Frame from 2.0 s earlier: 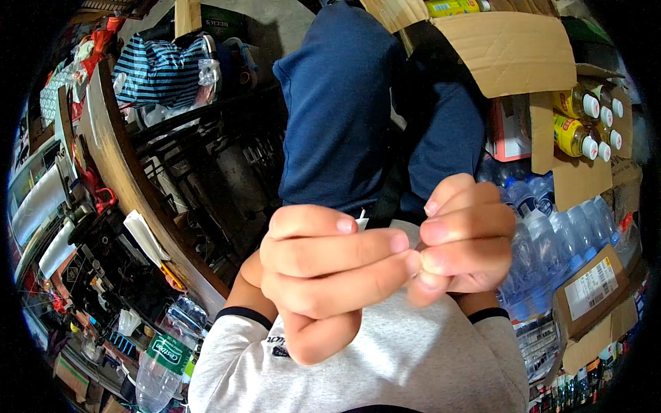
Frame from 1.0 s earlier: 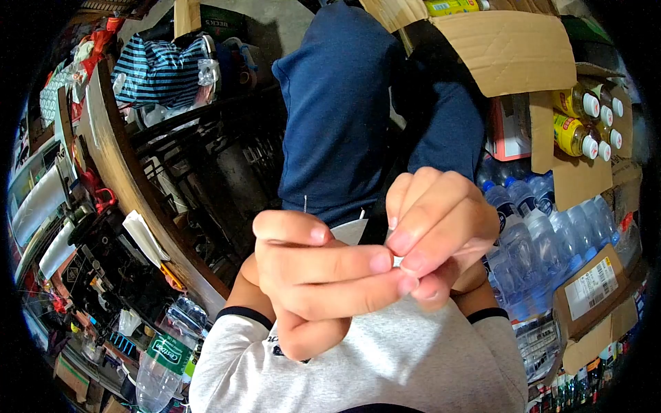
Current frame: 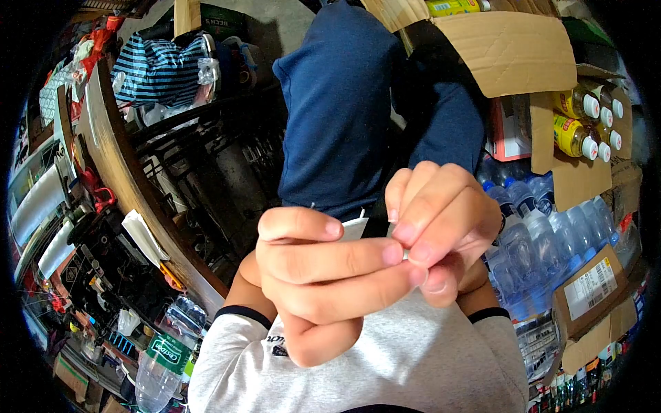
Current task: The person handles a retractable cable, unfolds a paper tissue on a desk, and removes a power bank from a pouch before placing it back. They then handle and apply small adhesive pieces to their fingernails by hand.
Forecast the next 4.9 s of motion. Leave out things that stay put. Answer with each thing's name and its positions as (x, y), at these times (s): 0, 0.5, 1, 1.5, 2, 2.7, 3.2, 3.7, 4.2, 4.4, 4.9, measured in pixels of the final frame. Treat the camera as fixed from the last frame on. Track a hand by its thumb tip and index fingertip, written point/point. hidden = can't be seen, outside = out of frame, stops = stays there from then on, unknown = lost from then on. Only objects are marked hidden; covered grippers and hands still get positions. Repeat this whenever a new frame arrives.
left hand: (408, 283)/(346, 307) (406, 278)/(343, 294) (403, 276)/(338, 275) (406, 278)/(325, 250) (404, 267)/(335, 212) (395, 231)/(358, 187) (384, 252)/(344, 188) (392, 262)/(337, 198) (405, 256)/(326, 202) (405, 252)/(329, 199) (403, 263)/(328, 200)
right hand: (399, 272)/(415, 253) (394, 267)/(417, 250) (396, 263)/(418, 247) (394, 277)/(431, 250) (389, 283)/(425, 255) (391, 270)/(424, 225) (388, 265)/(413, 217) (418, 252)/(418, 225) (416, 231)/(427, 219) (408, 237)/(425, 223) (416, 234)/(425, 224)

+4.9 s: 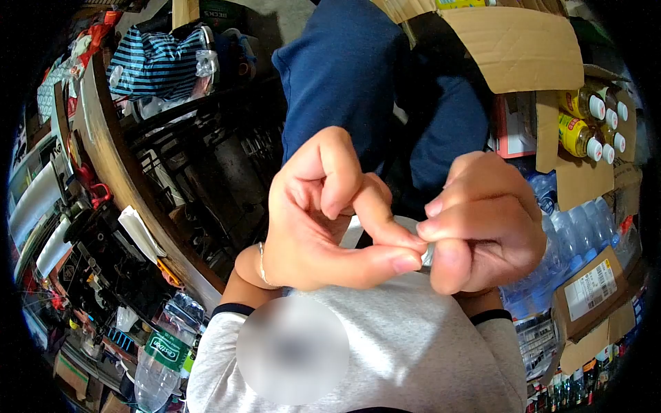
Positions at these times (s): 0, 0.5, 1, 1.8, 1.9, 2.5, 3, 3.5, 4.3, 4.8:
left hand: (411, 267)/(332, 199) (403, 268)/(326, 189) (409, 248)/(320, 194) (413, 269)/(319, 197) (414, 274)/(318, 199) (413, 281)/(323, 201) (415, 267)/(316, 214) (407, 264)/(310, 198) (417, 263)/(327, 253) (418, 260)/(348, 267)
right hand: (425, 236)/(434, 226) (442, 231)/(433, 220) (422, 227)/(436, 214) (414, 226)/(431, 212) (412, 229)/(427, 213) (428, 247)/(426, 233) (423, 239)/(429, 222) (500, 222)/(484, 209) (414, 270)/(437, 245) (411, 273)/(437, 245)

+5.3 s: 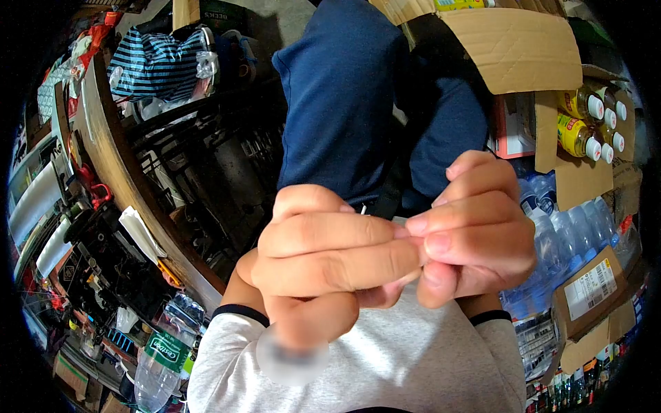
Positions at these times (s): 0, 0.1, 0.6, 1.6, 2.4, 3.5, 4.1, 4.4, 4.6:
left hand: (409, 264)/(341, 294) (408, 267)/(340, 297) (402, 283)/(348, 298) (401, 282)/(353, 300) (397, 302)/(360, 299) (412, 284)/(343, 298) (398, 307)/(337, 315) (393, 322)/(340, 318) (393, 323)/(340, 318)
right hand: (411, 274)/(443, 238) (413, 277)/(444, 239) (409, 305)/(488, 340) (415, 264)/(485, 332) (448, 308)/(539, 320) (413, 276)/(514, 290) (412, 279)/(526, 298) (409, 284)/(522, 294) (411, 289)/(518, 284)

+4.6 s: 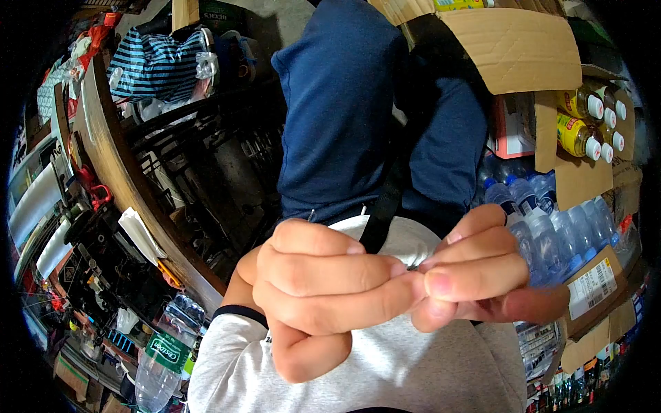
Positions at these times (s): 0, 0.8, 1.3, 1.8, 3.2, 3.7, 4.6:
left hand: (393, 323)/(341, 319) (348, 237)/(338, 189) (361, 273)/(337, 215) (361, 275)/(333, 232) (364, 283)/(317, 215) (379, 272)/(316, 211) (401, 291)/(316, 218)
right hand: (411, 290)/(517, 285) (415, 281)/(499, 239) (398, 284)/(486, 249) (387, 272)/(472, 266) (387, 252)/(446, 251) (404, 261)/(438, 206) (393, 266)/(445, 225)

